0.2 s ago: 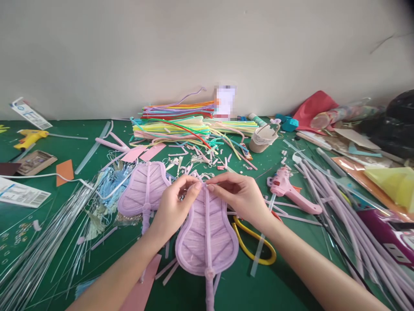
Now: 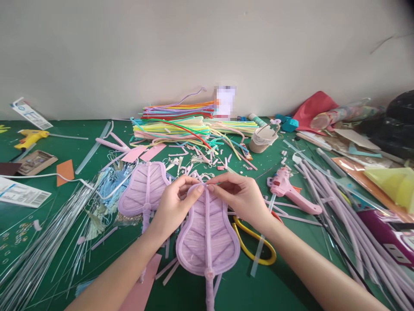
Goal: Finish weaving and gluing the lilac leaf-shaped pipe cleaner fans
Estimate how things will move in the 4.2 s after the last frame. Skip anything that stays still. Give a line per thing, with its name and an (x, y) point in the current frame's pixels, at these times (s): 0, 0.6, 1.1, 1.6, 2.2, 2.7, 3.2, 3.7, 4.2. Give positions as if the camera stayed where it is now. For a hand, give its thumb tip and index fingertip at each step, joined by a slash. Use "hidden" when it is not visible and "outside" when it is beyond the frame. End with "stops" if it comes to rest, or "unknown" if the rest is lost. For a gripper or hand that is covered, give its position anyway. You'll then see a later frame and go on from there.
pink hot glue gun: (287, 188) (287, 188) (287, 188) (287, 188) (285, 186) (284, 184) (286, 183) (288, 168) (246, 189)
left hand: (204, 187)/(202, 186) (204, 187)/(201, 186) (207, 188)/(202, 187) (207, 190)/(202, 187) (199, 184)/(200, 183) (201, 188)/(202, 185) (201, 185)/(202, 188) (191, 173)/(189, 173) (196, 178)/(195, 178)
right hand: (208, 188)/(207, 186) (209, 187)/(206, 184) (207, 189)/(207, 185) (212, 182)/(208, 182) (294, 197)/(295, 191) (290, 191)/(287, 184) (291, 192)/(290, 187) (262, 175)/(262, 181) (226, 199)/(236, 205)

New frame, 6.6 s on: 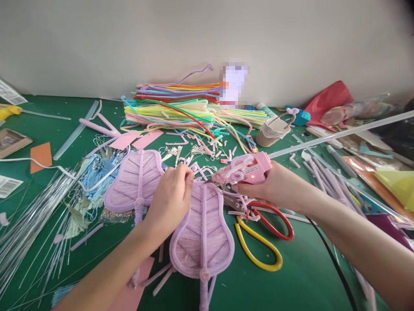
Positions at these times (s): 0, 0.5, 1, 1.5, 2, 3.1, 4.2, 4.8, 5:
pink hot glue gun: (248, 172) (247, 172) (280, 162) (270, 187) (279, 186) stops
left hand: (191, 176)/(192, 182) (190, 176)/(192, 182) (189, 175)/(191, 182) (186, 173)/(187, 181) (186, 174)/(188, 180) (201, 183)/(208, 182) (195, 175)/(193, 188) (194, 172)/(187, 191) (194, 173)/(186, 191)
right hand: (236, 185)/(229, 184) (237, 184)/(232, 184) (258, 172)/(260, 171) (279, 194)/(276, 190) (215, 186)/(213, 182) (208, 197)/(206, 193) (204, 198)/(204, 189) stops

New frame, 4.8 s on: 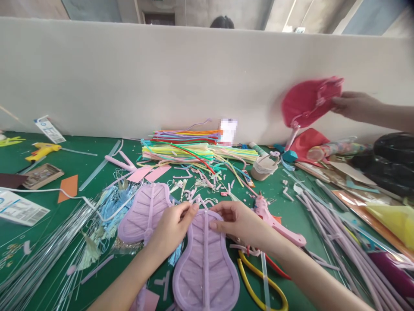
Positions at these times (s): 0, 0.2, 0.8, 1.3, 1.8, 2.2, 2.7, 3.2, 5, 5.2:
lilac leaf-shaped pipe cleaner fan: (206, 266) (207, 266) (206, 268) (205, 267) (206, 267) (207, 268) (207, 267) (207, 267) (217, 261) (222, 267)
left hand: (199, 205)/(194, 222) (200, 205)/(192, 222) (201, 205)/(189, 222) (200, 206)/(189, 222) (201, 207)/(188, 223) (201, 207)/(188, 224) (201, 207)/(190, 225) (201, 207)/(189, 223) (205, 201)/(198, 215) unknown
right hand: (208, 228)/(208, 217) (209, 227)/(208, 218) (208, 228)/(208, 222) (209, 210)/(211, 223) (206, 208)/(210, 220) (206, 212)/(206, 218) (204, 215)/(206, 218) (205, 213)/(207, 220) (239, 213)/(243, 235) (239, 217)/(233, 225)

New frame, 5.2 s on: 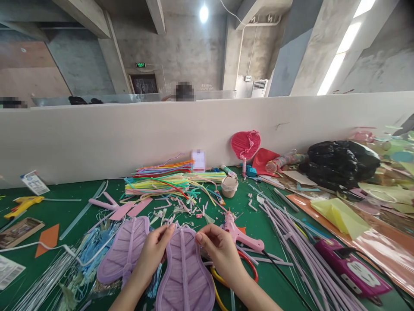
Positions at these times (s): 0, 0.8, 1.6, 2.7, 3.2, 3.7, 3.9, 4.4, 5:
lilac leaf-shaped pipe cleaner fan: (185, 278) (185, 277) (186, 285) (185, 286) (184, 279) (184, 258) (183, 260) (183, 296) (183, 296)
pink heart-shaped fan with flowers: (246, 145) (246, 145) (246, 145) (246, 145) (246, 145) (247, 143) (247, 142) (221, 192) (190, 230)
right hand: (196, 232)/(197, 241) (199, 230)/(210, 248) (194, 235)/(186, 244) (189, 240)/(184, 244) (245, 172)/(243, 172) unknown

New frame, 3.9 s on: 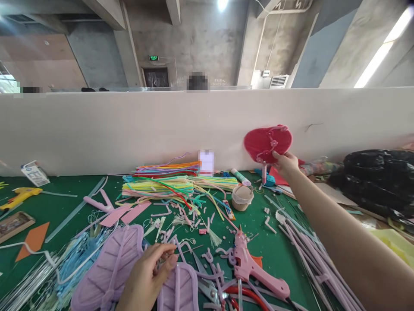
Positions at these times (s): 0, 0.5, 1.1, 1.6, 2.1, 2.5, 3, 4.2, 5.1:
lilac leaf-shaped pipe cleaner fan: (178, 294) outside stops
pink heart-shaped fan with flowers: (267, 144) (244, 235) (176, 308) outside (198, 308) (200, 308) (205, 295) (199, 302) (183, 269)
left hand: (178, 255)/(178, 254) (175, 286)/(187, 245) (182, 284)/(177, 243) outside/(219, 295) (176, 281)/(182, 259) (175, 284)/(182, 260) (177, 279)/(180, 258) (182, 279)/(186, 256) (173, 260)/(179, 252)
right hand: (275, 146)/(273, 147) (265, 242)/(257, 223) (201, 302)/(205, 267) (231, 309)/(214, 263) (234, 279)/(219, 264) (233, 278)/(220, 256) (233, 263)/(221, 247) (223, 270)/(214, 258) (217, 286)/(201, 269)

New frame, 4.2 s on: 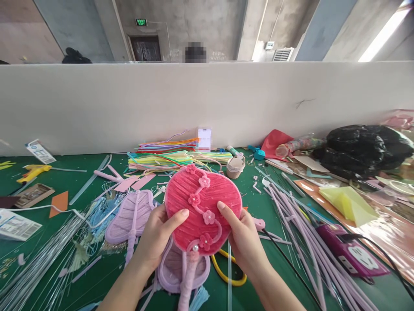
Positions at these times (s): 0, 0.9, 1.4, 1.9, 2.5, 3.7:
pink heart-shaped fan with flowers: (202, 208) (195, 190) (187, 206) (190, 201) (188, 187) (177, 181)
left hand: (189, 209)/(190, 200) (182, 200)/(185, 198) (193, 217)/(199, 219) (162, 196)/(177, 194) (178, 201)/(182, 199) (173, 197)/(177, 202)
right hand: (218, 203)/(212, 199) (213, 208)/(202, 203) (194, 207)/(195, 221) (216, 198)/(207, 196) (214, 198)/(205, 201) (190, 226)/(190, 240)

